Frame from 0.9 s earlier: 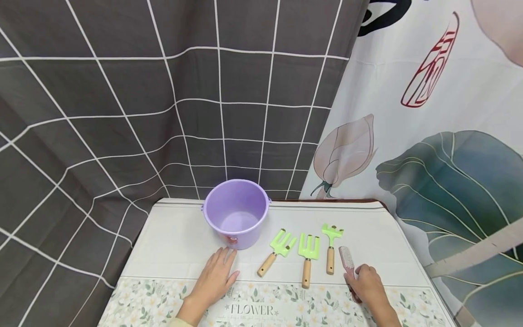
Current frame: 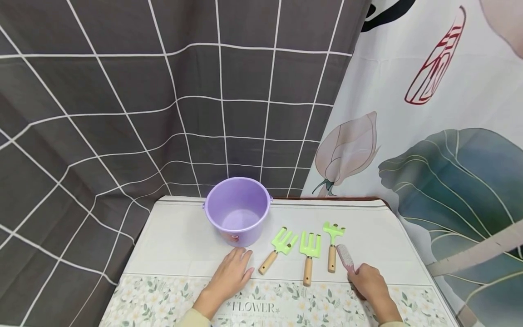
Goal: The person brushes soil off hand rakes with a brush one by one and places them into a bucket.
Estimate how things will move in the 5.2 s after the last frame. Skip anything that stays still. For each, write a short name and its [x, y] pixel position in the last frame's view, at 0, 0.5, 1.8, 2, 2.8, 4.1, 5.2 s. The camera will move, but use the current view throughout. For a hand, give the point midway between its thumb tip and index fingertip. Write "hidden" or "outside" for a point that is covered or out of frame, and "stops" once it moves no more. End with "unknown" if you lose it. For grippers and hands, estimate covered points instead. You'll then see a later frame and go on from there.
pink cleaning brush: [351, 268] [352, 270] [352, 268] [352, 267] [353, 267] [354, 263] [347, 255]
left hand: [254, 261] [260, 262] [274, 259] [275, 259] [275, 260] [277, 257] [283, 258]
right hand: [358, 279] [360, 278] [356, 275] [354, 275] [355, 275] [356, 268] [352, 257]

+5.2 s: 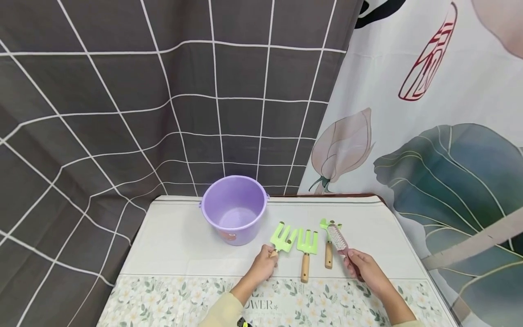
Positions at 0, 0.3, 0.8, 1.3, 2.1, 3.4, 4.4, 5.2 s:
pink cleaning brush: [344, 251] [342, 247] [338, 243] [330, 243] [317, 248] [314, 241] [315, 236] [312, 240]
green hand rake with wooden handle: [279, 247] [278, 245] [279, 241] [280, 239] [284, 237] [287, 238] stops
left hand: [280, 255] [280, 252] [281, 247] [283, 244] [289, 245] [293, 247] stops
right hand: [349, 253] [347, 250] [344, 248] [335, 247] [324, 251] [320, 243] [322, 239] [319, 243]

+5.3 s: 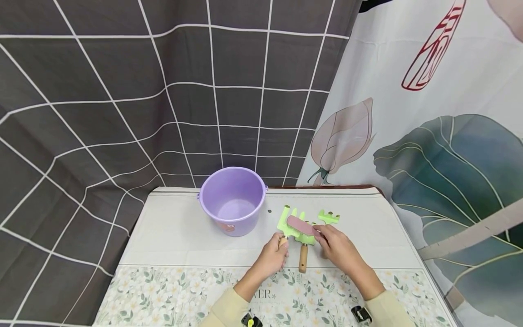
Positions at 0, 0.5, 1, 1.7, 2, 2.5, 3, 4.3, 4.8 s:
pink cleaning brush: [311, 231] [315, 225] [318, 219] [316, 222] [312, 227] [309, 233] [310, 231] [315, 220] [304, 232]
right hand: [318, 234] [322, 228] [325, 221] [324, 224] [319, 231] [316, 237] [317, 234] [323, 224] [310, 235]

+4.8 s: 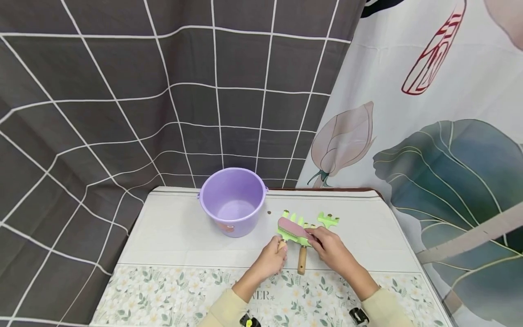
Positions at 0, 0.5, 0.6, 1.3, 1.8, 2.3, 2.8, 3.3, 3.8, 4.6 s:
pink cleaning brush: [303, 233] [305, 227] [307, 226] [309, 222] [314, 219] [305, 231] [309, 226] [311, 221] [313, 220] [308, 225]
right hand: [310, 237] [313, 231] [314, 230] [316, 226] [321, 223] [313, 235] [316, 230] [318, 225] [321, 224] [315, 228]

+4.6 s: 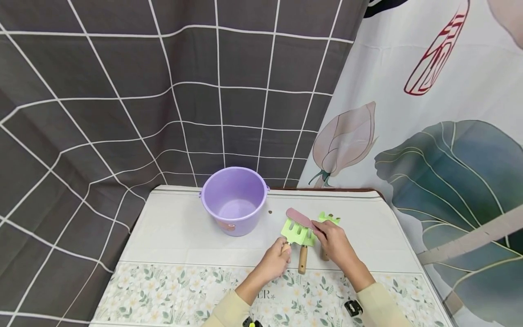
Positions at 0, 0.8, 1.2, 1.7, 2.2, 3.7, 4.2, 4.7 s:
pink cleaning brush: [309, 224] [315, 219] [304, 233] [303, 233] [310, 225] [327, 223] [328, 223] [319, 227]
right hand: [316, 228] [323, 223] [312, 236] [311, 235] [318, 228] [336, 228] [337, 228] [328, 233]

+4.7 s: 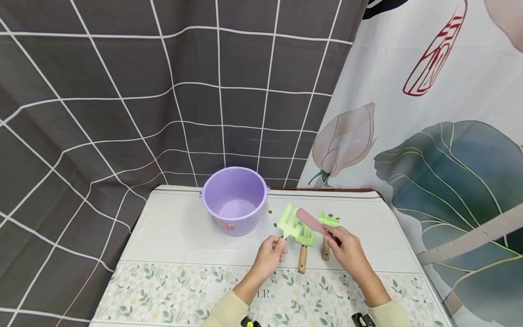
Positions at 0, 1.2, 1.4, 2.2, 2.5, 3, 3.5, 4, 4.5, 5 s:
pink cleaning brush: [319, 227] [319, 218] [321, 218] [305, 227] [309, 218] [305, 228] [308, 224] [307, 225] [309, 224] [317, 216]
right hand: [328, 232] [328, 222] [329, 223] [313, 230] [317, 223] [313, 231] [317, 228] [315, 230] [317, 228] [325, 220]

